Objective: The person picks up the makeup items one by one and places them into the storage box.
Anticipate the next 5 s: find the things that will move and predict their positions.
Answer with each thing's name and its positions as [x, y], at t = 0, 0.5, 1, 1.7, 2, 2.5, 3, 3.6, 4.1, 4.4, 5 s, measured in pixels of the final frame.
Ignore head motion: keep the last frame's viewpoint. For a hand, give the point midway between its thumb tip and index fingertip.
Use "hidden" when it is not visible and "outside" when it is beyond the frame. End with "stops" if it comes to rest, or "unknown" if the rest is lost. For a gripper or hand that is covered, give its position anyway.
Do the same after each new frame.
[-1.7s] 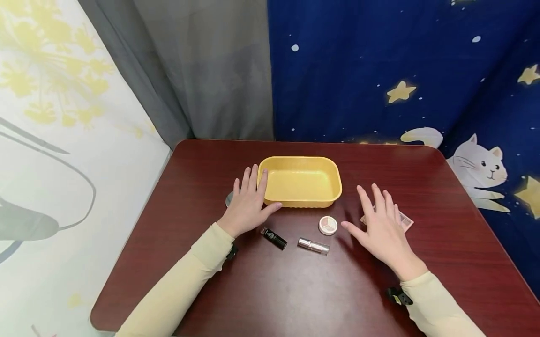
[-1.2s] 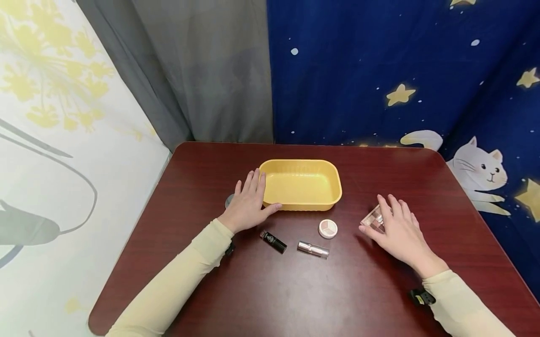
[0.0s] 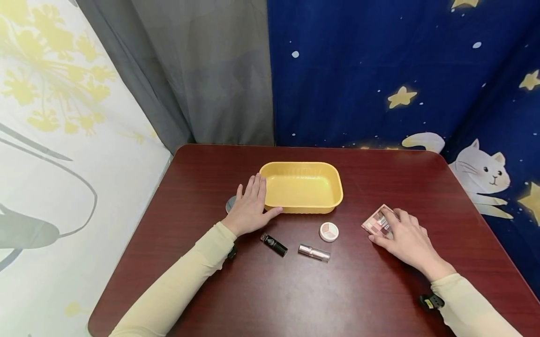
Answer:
square eyeshadow palette: [385, 227] [384, 227] [383, 225] [366, 196] [346, 178] [314, 176] [309, 182] [311, 188] stops
right hand: [372, 221] [372, 221] [371, 220] [357, 191] [337, 177] [303, 177] [297, 184] [299, 191] stops

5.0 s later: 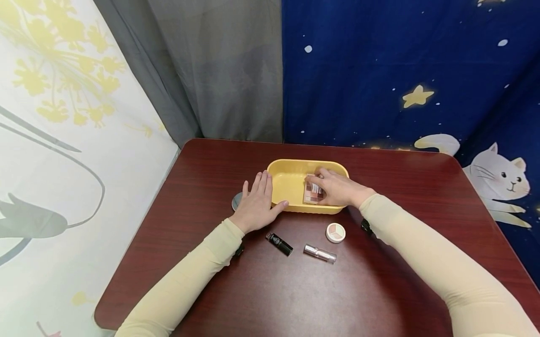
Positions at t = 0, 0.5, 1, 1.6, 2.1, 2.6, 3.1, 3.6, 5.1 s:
silver lipstick tube: [320, 254] [320, 254] [320, 254] [320, 254] [320, 254] [320, 254] [320, 254] [319, 254] [323, 230]
right hand: [307, 192] [307, 190] [312, 186] [321, 201] [319, 217] [314, 237] [315, 243] [315, 252] [318, 232]

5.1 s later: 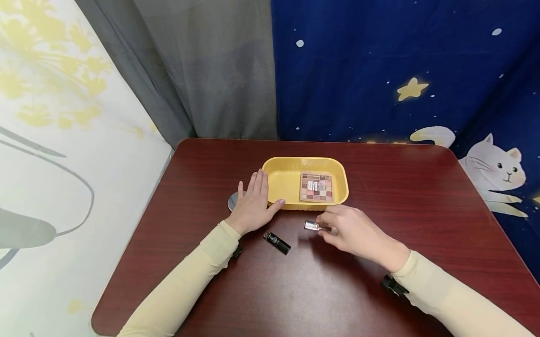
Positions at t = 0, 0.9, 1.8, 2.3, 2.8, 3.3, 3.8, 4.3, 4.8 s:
silver lipstick tube: [320, 227] [323, 193] [321, 198] [319, 200] hidden hidden hidden hidden hidden
right hand: [315, 230] [318, 195] [320, 200] [321, 202] [320, 202] [319, 202] [307, 196] [300, 198] [282, 225]

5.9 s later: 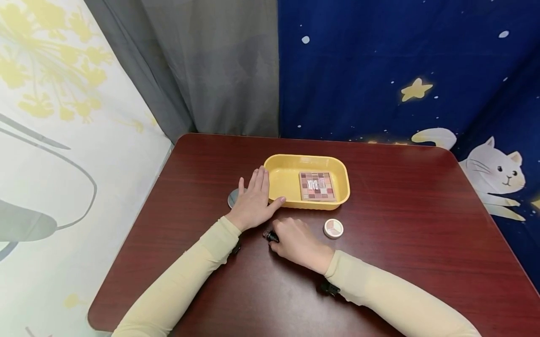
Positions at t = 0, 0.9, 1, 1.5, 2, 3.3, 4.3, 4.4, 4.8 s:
black makeup tube: [275, 239] [295, 198] [297, 192] [297, 185] [294, 192] stops
right hand: [270, 241] [286, 199] [288, 191] [289, 185] [290, 196] [289, 195] [294, 180] [295, 182] [303, 206]

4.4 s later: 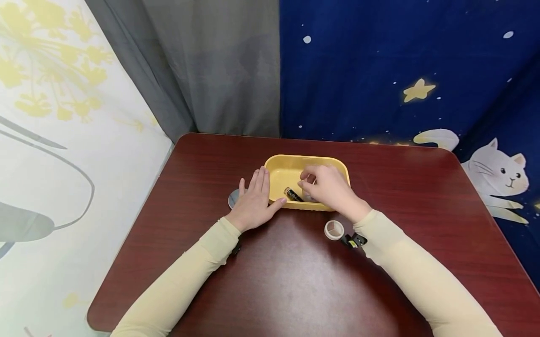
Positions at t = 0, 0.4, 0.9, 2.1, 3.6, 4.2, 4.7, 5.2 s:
small round white concealer pot: [334, 229] [334, 229] hidden [332, 229] [299, 187] [285, 188] [281, 191] [280, 192]
right hand: [296, 183] [303, 207] [316, 227] [322, 234] [287, 187] [273, 189] [270, 192] [268, 194]

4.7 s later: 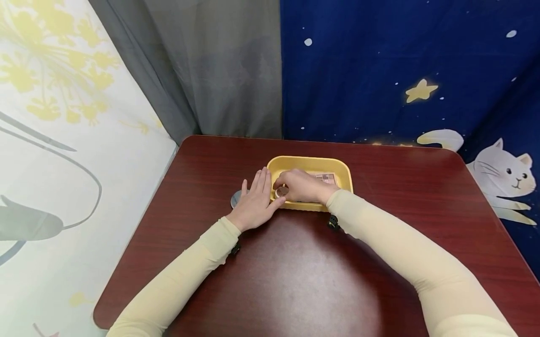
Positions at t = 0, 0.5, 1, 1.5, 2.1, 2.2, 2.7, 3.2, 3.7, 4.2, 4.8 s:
right hand: [272, 193] [270, 195] [271, 195] [271, 193] [280, 184] [283, 184] [308, 182] [330, 180] [335, 183] unknown

